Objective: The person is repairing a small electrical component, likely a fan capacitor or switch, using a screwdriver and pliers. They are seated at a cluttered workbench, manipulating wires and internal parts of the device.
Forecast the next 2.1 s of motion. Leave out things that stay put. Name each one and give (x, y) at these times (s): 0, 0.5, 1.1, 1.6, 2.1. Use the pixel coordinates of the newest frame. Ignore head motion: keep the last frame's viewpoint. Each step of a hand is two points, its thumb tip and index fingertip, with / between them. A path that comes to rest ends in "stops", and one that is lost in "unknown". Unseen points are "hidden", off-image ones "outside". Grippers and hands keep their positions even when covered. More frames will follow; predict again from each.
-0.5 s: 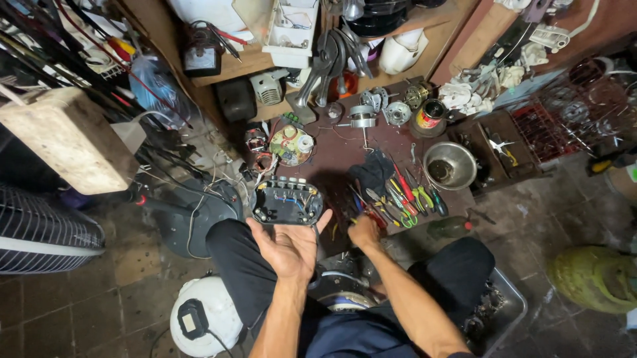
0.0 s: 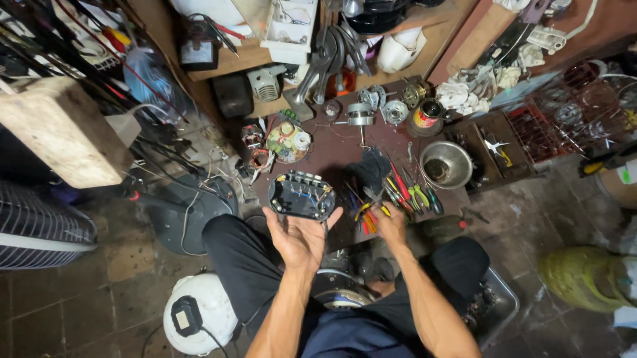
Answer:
black plastic switch housing with wires: (301, 196) (294, 201) (311, 209) stops
yellow-handled pliers: (374, 202) (373, 212) (345, 239) stops
left hand: (265, 209)/(293, 182) (257, 215)/(285, 187) (284, 224)/(324, 197) (290, 230)/(345, 218) (289, 229)/(337, 213)
right hand: (373, 209)/(376, 208) (384, 207)/(366, 208) (343, 242)/(333, 251) (343, 241)/(332, 242) (344, 241)/(332, 238)

